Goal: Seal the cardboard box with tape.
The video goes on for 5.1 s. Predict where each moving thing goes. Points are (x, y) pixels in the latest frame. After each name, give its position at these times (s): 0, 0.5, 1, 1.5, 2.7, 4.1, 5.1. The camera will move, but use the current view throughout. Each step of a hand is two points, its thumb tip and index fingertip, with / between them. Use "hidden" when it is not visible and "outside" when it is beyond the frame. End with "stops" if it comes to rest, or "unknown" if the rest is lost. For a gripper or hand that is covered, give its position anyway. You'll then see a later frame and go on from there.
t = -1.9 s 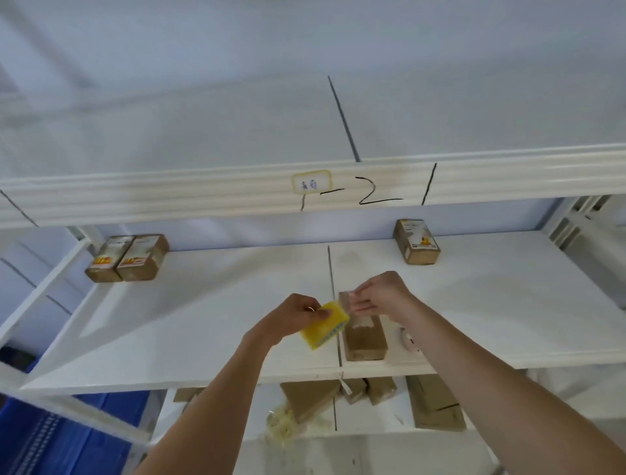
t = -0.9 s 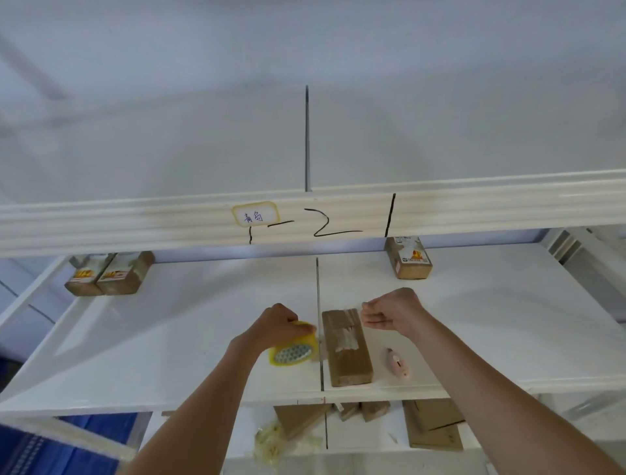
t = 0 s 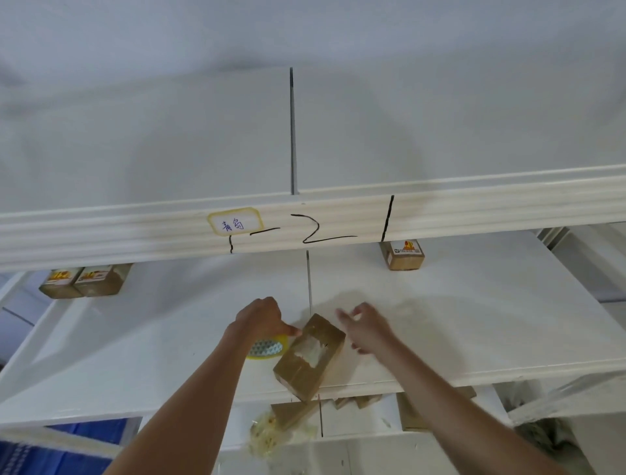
yellow tape roll: (266, 346) (267, 350) (273, 353) (270, 355) (277, 353) (271, 347) (271, 344)
small brown cardboard box: (309, 356) (309, 356) (318, 343) (318, 343) (321, 338) (316, 336) (315, 326)
left hand: (305, 329)/(274, 328) (296, 330)/(274, 329) (300, 331)/(278, 331) (298, 336)/(277, 335) (298, 332)/(281, 333) (289, 325)/(276, 327) (295, 320)/(274, 327)
right hand: (338, 310)/(352, 317) (314, 355)/(333, 329) (336, 329)/(338, 329) (343, 335)/(341, 333) (347, 328)/(343, 329) (302, 328)/(337, 314) (306, 307)/(315, 313)

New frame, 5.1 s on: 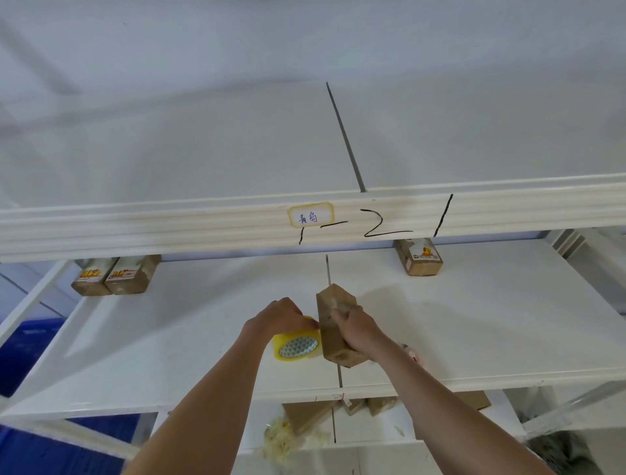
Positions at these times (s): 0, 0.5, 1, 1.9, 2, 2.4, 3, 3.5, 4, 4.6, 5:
yellow tape roll: (297, 343) (301, 350) (308, 350) (319, 346) (320, 345) (317, 343) (312, 346) (316, 346) (317, 344) (315, 347) (309, 341)
small brown cardboard box: (340, 326) (343, 337) (348, 337) (356, 338) (357, 338) (357, 338) (356, 338) (357, 340) (357, 340) (355, 338) (351, 328)
left hand: (322, 320)/(300, 326) (329, 326)/(302, 333) (337, 325)/(311, 329) (344, 325)/(326, 329) (339, 326)/(323, 328) (336, 325)/(319, 327) (340, 335)/(318, 329) (342, 337)/(323, 327) (341, 334)/(322, 331) (334, 328)/(315, 328) (334, 325)/(310, 322)
right hand: (332, 308)/(339, 314) (345, 320)/(345, 335) (345, 315)/(354, 329) (352, 332)/(355, 298) (353, 332)/(356, 298) (353, 332)/(355, 298) (352, 331)/(354, 297) (333, 327)/(355, 294) (338, 326)/(356, 297) (342, 323)/(356, 298) (341, 313)/(352, 289)

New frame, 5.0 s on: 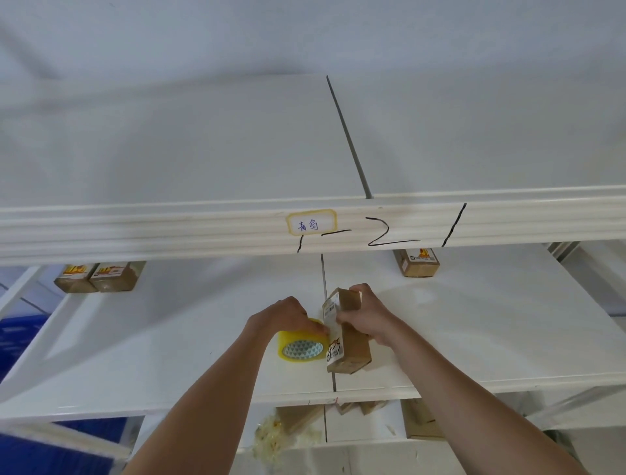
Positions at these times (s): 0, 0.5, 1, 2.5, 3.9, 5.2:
yellow tape roll: (303, 344) (304, 345) (299, 345) (284, 328) (296, 344) (294, 344)
small brown cardboard box: (346, 331) (345, 332) (341, 337) (330, 320) (353, 322) (342, 327)
left hand: (329, 328)/(304, 325) (334, 333)/(312, 325) (327, 332)/(305, 332) (321, 316)/(299, 315) (313, 320)/(295, 331) (317, 326)/(304, 330)
right hand: (337, 316)/(348, 291) (336, 312)/(348, 289) (329, 328)/(346, 296) (313, 316)/(334, 292) (343, 329)/(352, 286) (328, 320)/(339, 321)

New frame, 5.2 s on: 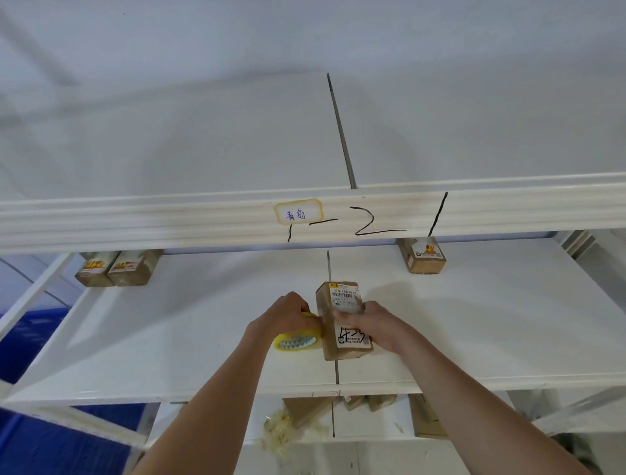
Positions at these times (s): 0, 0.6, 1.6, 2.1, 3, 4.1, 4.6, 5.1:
yellow tape roll: (297, 337) (299, 338) (297, 332) (310, 330) (310, 333) (302, 333) stops
small brown cardboard box: (344, 320) (347, 326) (348, 313) (349, 314) (351, 319) (353, 315) (357, 316) (352, 310)
left hand: (320, 320)/(308, 323) (319, 324)/(308, 325) (318, 312)/(295, 320) (329, 309)/(316, 317) (323, 313)/(307, 323) (318, 313)/(296, 322) (318, 312)/(289, 318) (318, 313)/(297, 322)
right hand: (330, 314)/(341, 315) (330, 323)/(340, 319) (345, 312)/(347, 311) (332, 304)/(331, 307) (337, 319)/(344, 314) (343, 314)/(348, 313) (346, 313)/(352, 312) (347, 306)/(349, 307)

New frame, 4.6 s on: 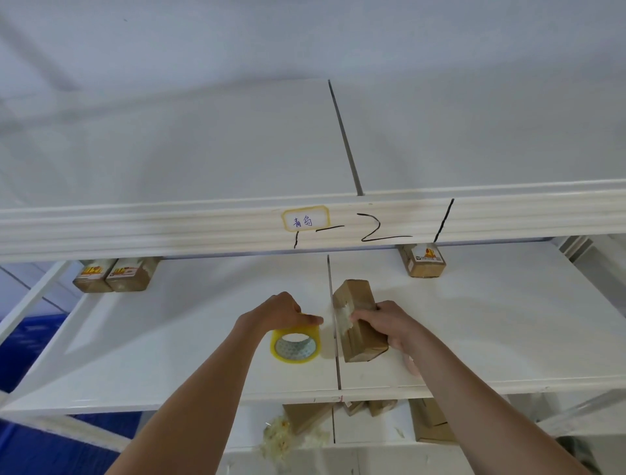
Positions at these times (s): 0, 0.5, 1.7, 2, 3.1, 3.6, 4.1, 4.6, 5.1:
yellow tape roll: (295, 343) (299, 340) (299, 338) (305, 339) (306, 337) (306, 343) (307, 347) (304, 352) (310, 350)
small brown cardboard box: (359, 320) (354, 315) (345, 322) (349, 322) (347, 328) (350, 346) (349, 351) (346, 352) (353, 348)
left hand: (320, 317)/(291, 323) (320, 318)/(298, 327) (325, 317)/(310, 321) (324, 312)/(315, 320) (324, 317)/(314, 318) (321, 321)/(314, 325) (323, 327)/(318, 328) (320, 331)/(313, 335) (328, 328)/(317, 328)
right hand: (347, 318)/(354, 316) (349, 311)/(350, 312) (348, 315)/(344, 316) (320, 322)/(348, 309) (319, 316)/(361, 294) (323, 342)/(337, 301) (330, 341)/(343, 307) (319, 336)/(338, 307) (328, 331)/(344, 302)

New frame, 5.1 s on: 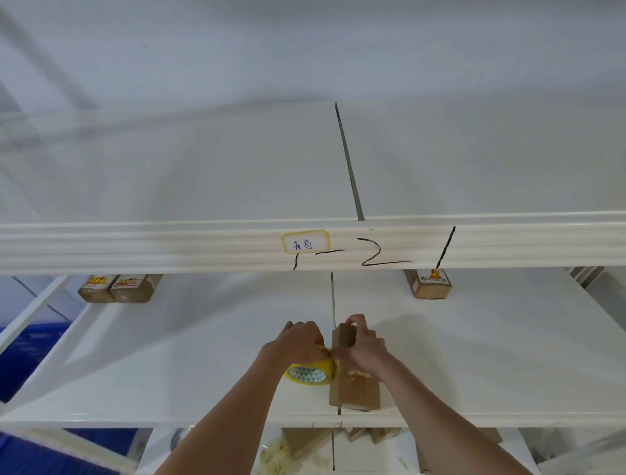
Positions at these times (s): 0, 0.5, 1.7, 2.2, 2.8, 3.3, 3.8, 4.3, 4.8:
yellow tape roll: (310, 371) (309, 368) (304, 369) (299, 364) (309, 368) (311, 366) (309, 364) (305, 368) (299, 369)
small brown cardboard box: (354, 370) (356, 370) (353, 366) (349, 353) (347, 356) (349, 358) (349, 360) (352, 362) (352, 364)
left hand: (329, 348)/(318, 347) (330, 349)/(312, 346) (315, 351)/(305, 359) (319, 345)/(300, 350) (327, 349)/(321, 349) (333, 348)/(324, 347) (327, 346)/(316, 348) (331, 351)/(311, 351) (328, 353)/(305, 346)
right hand: (328, 352)/(346, 322) (328, 351)/(349, 322) (333, 356)/(345, 320) (333, 349)/(342, 310) (341, 351)/(343, 316) (322, 361)/(354, 313) (334, 366)/(344, 314) (337, 367)/(346, 319) (339, 368)/(347, 320)

